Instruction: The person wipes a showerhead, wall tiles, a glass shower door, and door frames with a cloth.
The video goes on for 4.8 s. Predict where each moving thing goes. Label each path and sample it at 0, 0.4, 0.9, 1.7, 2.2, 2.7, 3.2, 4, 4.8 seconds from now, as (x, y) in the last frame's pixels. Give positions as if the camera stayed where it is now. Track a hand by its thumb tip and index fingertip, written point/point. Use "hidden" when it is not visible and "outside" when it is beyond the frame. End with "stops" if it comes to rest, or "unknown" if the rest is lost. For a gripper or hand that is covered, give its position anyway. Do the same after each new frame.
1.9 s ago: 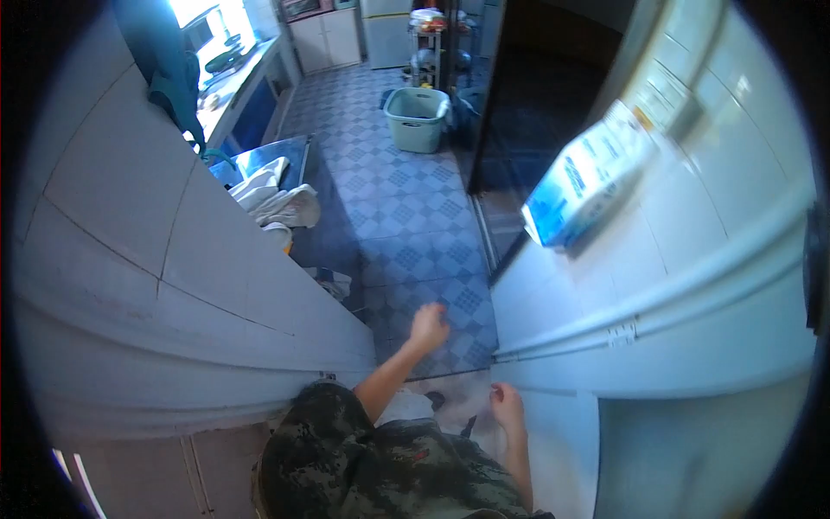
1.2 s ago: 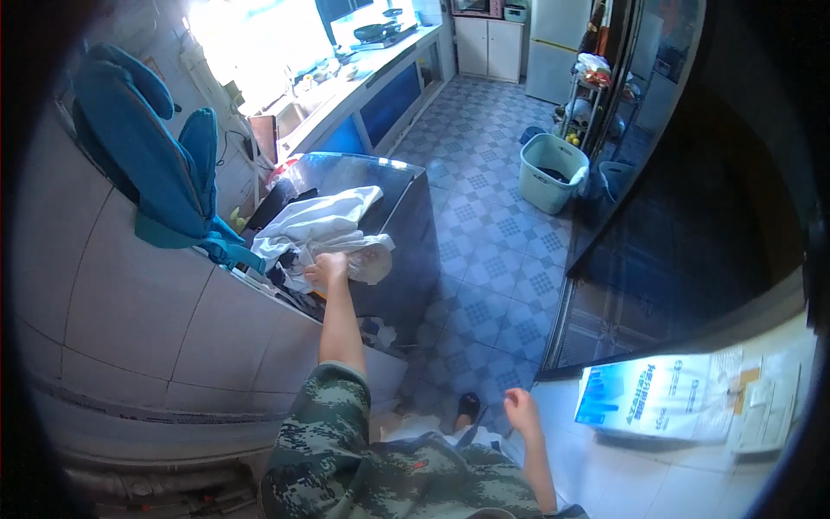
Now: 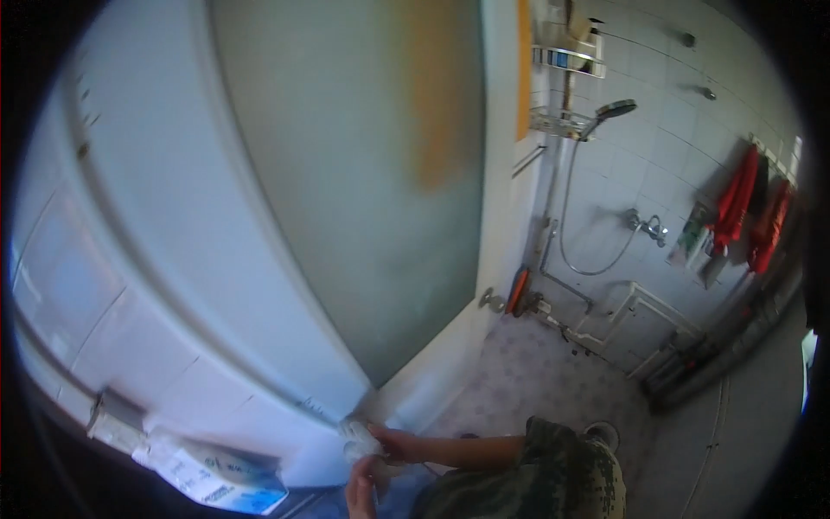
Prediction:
white-grey cleaning cloth: (366, 452) (466, 377) (579, 306) (628, 302) (633, 283) (638, 285) (626, 282) (644, 146) (613, 133)
chrome handheld showerhead with hose: (610, 113) (610, 113) (610, 113) (649, 103) (626, 117) (638, 82) (635, 87) (621, 75) (613, 80)
left hand: (361, 476)/(373, 461) (459, 364)/(458, 354) (570, 166)/(560, 144) (616, 119)/(609, 115) (610, 145)/(603, 146) (619, 98)/(613, 100) (618, 106)/(611, 107) (607, 98)/(600, 98) (605, 104)/(595, 104)
right hand: (369, 425)/(355, 444) (473, 366)/(465, 356) (580, 307)/(578, 307) (648, 265)/(646, 272) (648, 247)/(644, 263) (641, 249)/(649, 257) (646, 252)/(645, 260) (629, 144)/(630, 129) (599, 122)/(602, 113)

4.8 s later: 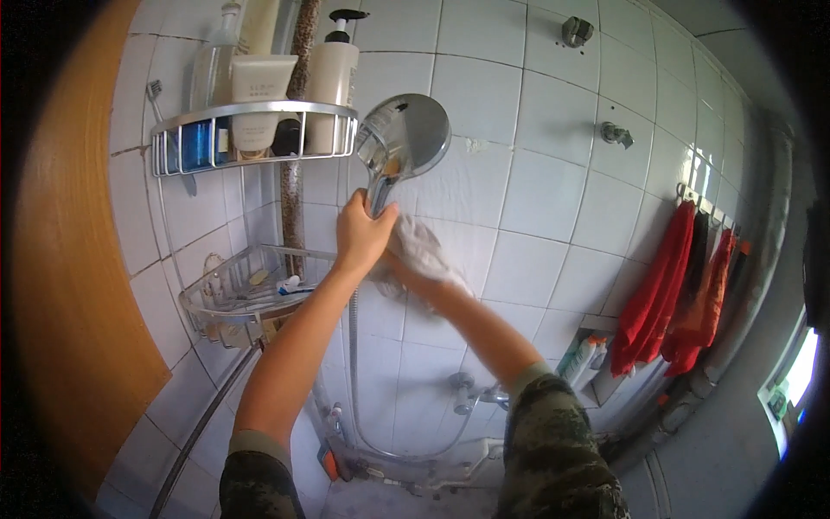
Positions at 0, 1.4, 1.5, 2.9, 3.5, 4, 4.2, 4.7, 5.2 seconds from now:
white-grey cleaning cloth: (418, 257) (526, 272) (512, 277) (514, 454) (491, 445) (487, 438) (484, 439) (483, 436) (479, 436)
chrome handheld showerhead with hose: (401, 145) (432, 186) (423, 187) (399, 238) (388, 241) (383, 251) stops
left hand: (391, 206)/(371, 210) (430, 245)/(409, 256) (427, 248)/(406, 259) (403, 294)/(387, 303) (394, 301)/(386, 294) (383, 318)/(372, 323) (379, 323)/(376, 320) (388, 329)/(382, 333) (383, 338)/(378, 331)
right hand: (384, 246)/(392, 221) (497, 259)/(517, 223) (486, 269)/(502, 231) (529, 403)/(520, 412) (521, 399)/(508, 411) (521, 398)/(503, 406) (521, 399)/(501, 407) (519, 400)/(498, 406) (517, 399)/(494, 404)

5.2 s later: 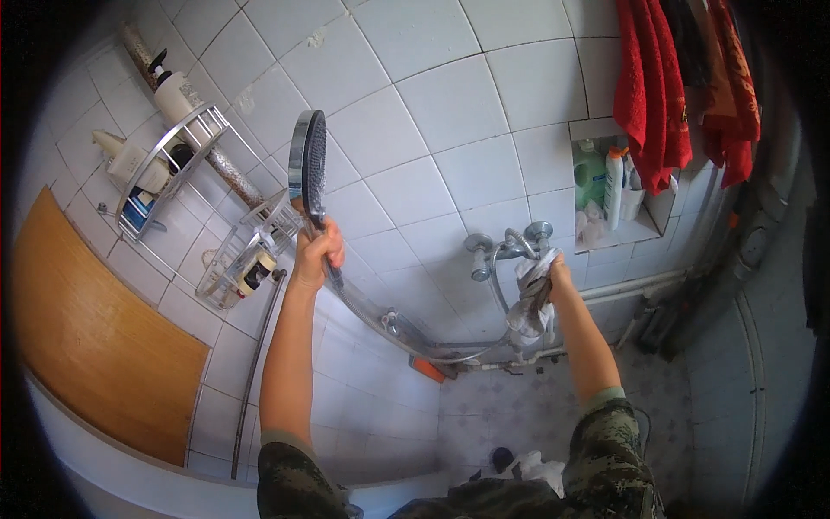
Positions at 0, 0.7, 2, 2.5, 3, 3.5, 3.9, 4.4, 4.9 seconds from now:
chrome handheld showerhead with hose: (309, 169) (219, 167) (226, 225) (238, 201) (238, 147) (225, 197) (249, 205) (267, 204) (249, 211)
left hand: (335, 239)/(328, 235) (247, 241)/(242, 224) (261, 273)/(252, 255) (267, 247)/(262, 245) (242, 225)/(234, 229) (224, 238)/(217, 236) (231, 242)/(222, 226) (245, 249)/(234, 227) (209, 242)/(185, 222)

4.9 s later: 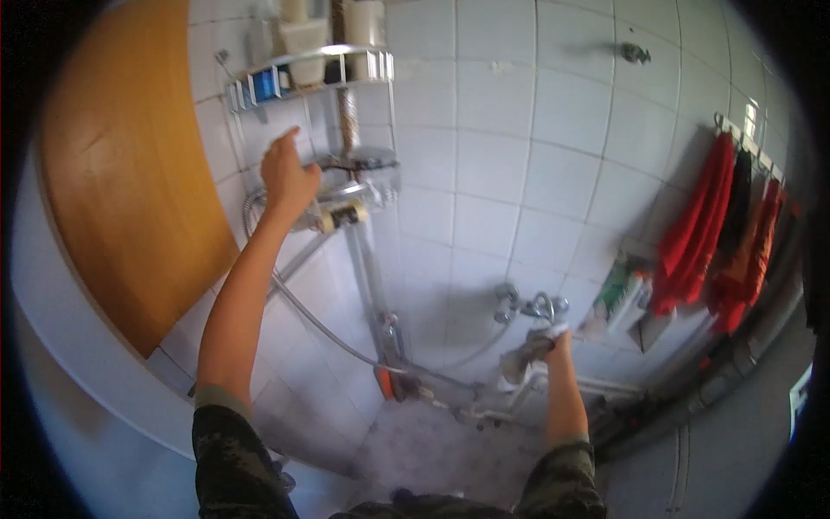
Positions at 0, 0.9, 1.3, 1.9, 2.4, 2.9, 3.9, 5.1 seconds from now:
white-grey cleaning cloth: (529, 357) (497, 362) (451, 336) (431, 328) (536, 192) (559, 209) (475, 126) (446, 42)
left hand: (310, 162)/(300, 129) (473, 386)/(473, 366) (429, 322)/(425, 318) (390, 275)/(412, 270) (425, 328)/(425, 321) (484, 321)/(483, 315) (495, 326)/(497, 322) (468, 305)/(472, 305)
right hand: (563, 321)/(544, 318) (519, 325)/(522, 333) (488, 292)/(485, 298) (467, 327)/(460, 319) (562, 127)/(556, 136) (535, 212)/(531, 185) (440, 126)/(426, 114) (432, 20)/(422, 2)

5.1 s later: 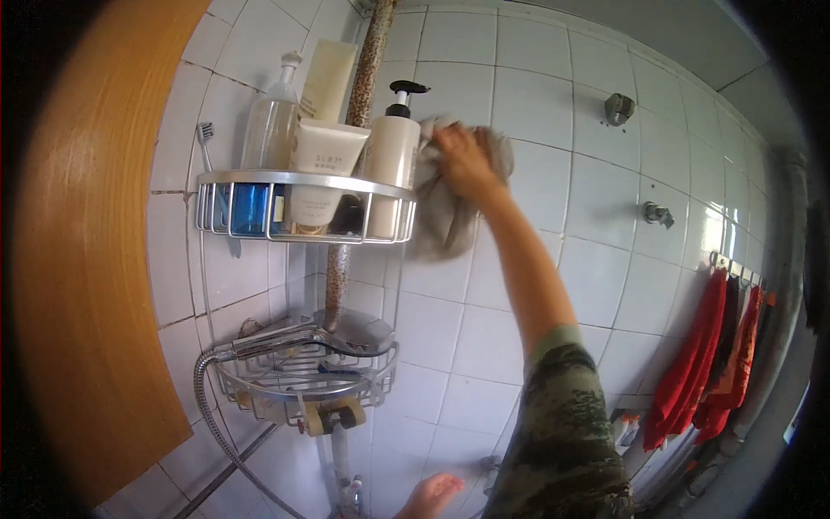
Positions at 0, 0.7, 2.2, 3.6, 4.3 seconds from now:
white-grey cleaning cloth: (454, 188) (448, 387) (583, 321) (605, 367) (547, 303)
left hand: (458, 486)/(461, 484) (452, 500)/(458, 495) (469, 509)/(474, 505) (529, 506)/(531, 505) (520, 482)/(523, 478)
right hand: (443, 158)/(437, 133) (433, 380)/(417, 375) (574, 317)/(584, 286) (594, 362)/(606, 335) (522, 295)/(537, 263)

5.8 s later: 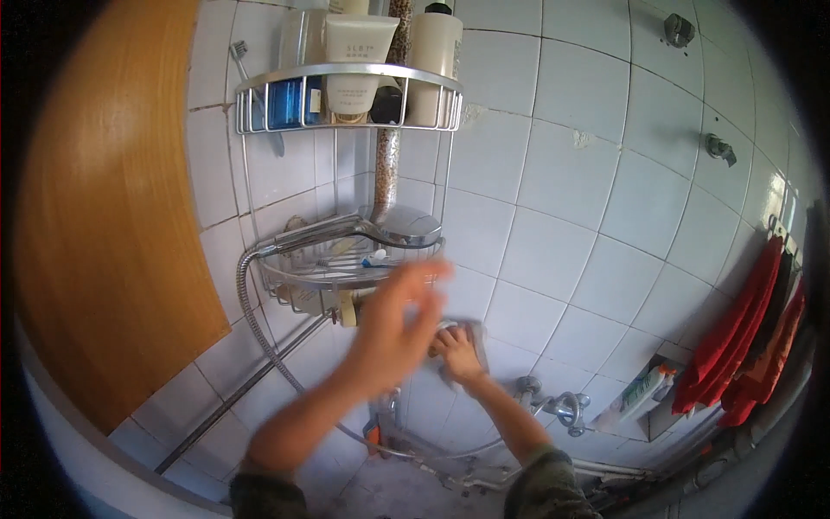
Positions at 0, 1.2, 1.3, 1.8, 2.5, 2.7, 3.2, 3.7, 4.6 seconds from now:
white-grey cleaning cloth: (459, 350) (613, 468) (612, 471) (542, 498) outside outside outside outside outside
left hand: (435, 305)/(443, 271) (590, 471)/(588, 482) (589, 474)/(587, 491) (536, 474)/(550, 486) outside outside outside unknown
right hand: (441, 355)/(428, 337) (614, 464)/(628, 454) (612, 467)/(625, 459) (541, 507)/(552, 501) outside outside outside outside outside

